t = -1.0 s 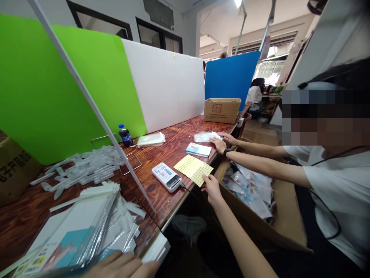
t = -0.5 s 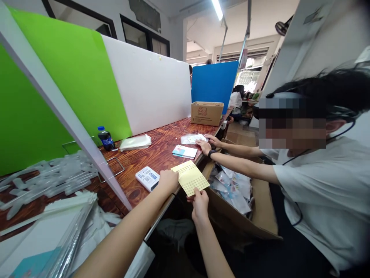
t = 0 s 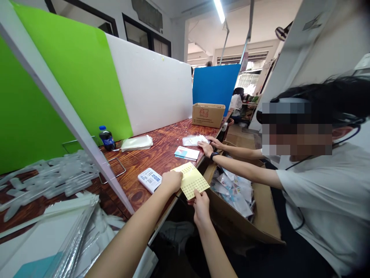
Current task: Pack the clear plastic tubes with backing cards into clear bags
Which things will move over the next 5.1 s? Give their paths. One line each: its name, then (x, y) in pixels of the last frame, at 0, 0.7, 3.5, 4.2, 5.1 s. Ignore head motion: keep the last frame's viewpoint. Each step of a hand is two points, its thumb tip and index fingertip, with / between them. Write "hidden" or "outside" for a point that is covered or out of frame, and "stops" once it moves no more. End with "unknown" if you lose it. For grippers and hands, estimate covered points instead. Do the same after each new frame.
yellow sticker sheet: (191, 180) (190, 180) (162, 187) stops

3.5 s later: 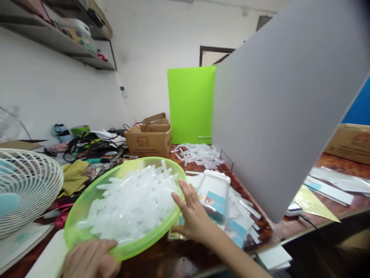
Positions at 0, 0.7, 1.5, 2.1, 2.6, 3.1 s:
handful of clear plastic tubes: hidden hidden (138, 188) (135, 181) (147, 167) (142, 167)
left hand: (106, 243)/(116, 241) (123, 237)/(126, 188) (150, 180)/(151, 181) (149, 168)/(151, 168) unknown
right hand: (171, 225)/(170, 196) (167, 220)/(152, 181) (141, 202)/(134, 182) (133, 186)/(133, 178) (149, 180)/(145, 155) (143, 180)/(142, 152)

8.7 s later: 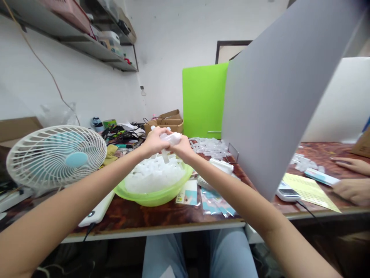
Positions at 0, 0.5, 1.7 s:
handful of clear plastic tubes: (169, 140) (171, 143) outside
left hand: (171, 145)/(172, 137) (177, 147)/(174, 143) outside
right hand: (165, 143)/(166, 142) (168, 143)/(168, 146) (355, 210)/(364, 203)

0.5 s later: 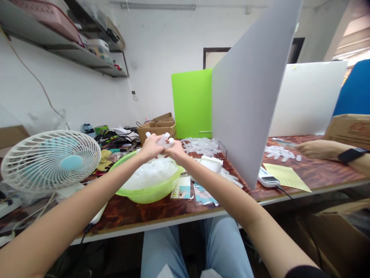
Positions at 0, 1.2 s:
handful of clear plastic tubes: (162, 141) (326, 178)
left hand: (168, 145)/(166, 141) (325, 181)/(342, 183)
right hand: (160, 142)/(160, 145) (310, 182)/(316, 177)

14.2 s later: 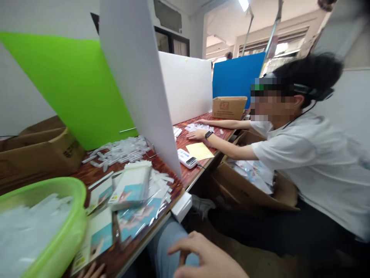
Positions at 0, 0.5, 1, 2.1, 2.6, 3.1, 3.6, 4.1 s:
stack of clear bags with backing cards: (131, 185) (131, 185) (131, 185) (134, 186) (139, 189) (134, 187) (136, 182) (139, 190)
right hand: (179, 272)/(168, 252) (164, 220)/(161, 200) (155, 254)/(141, 255) (146, 200)/(143, 194) (147, 185)/(157, 173) (142, 190)/(151, 175) (146, 188)/(151, 173) (151, 197)/(185, 163)

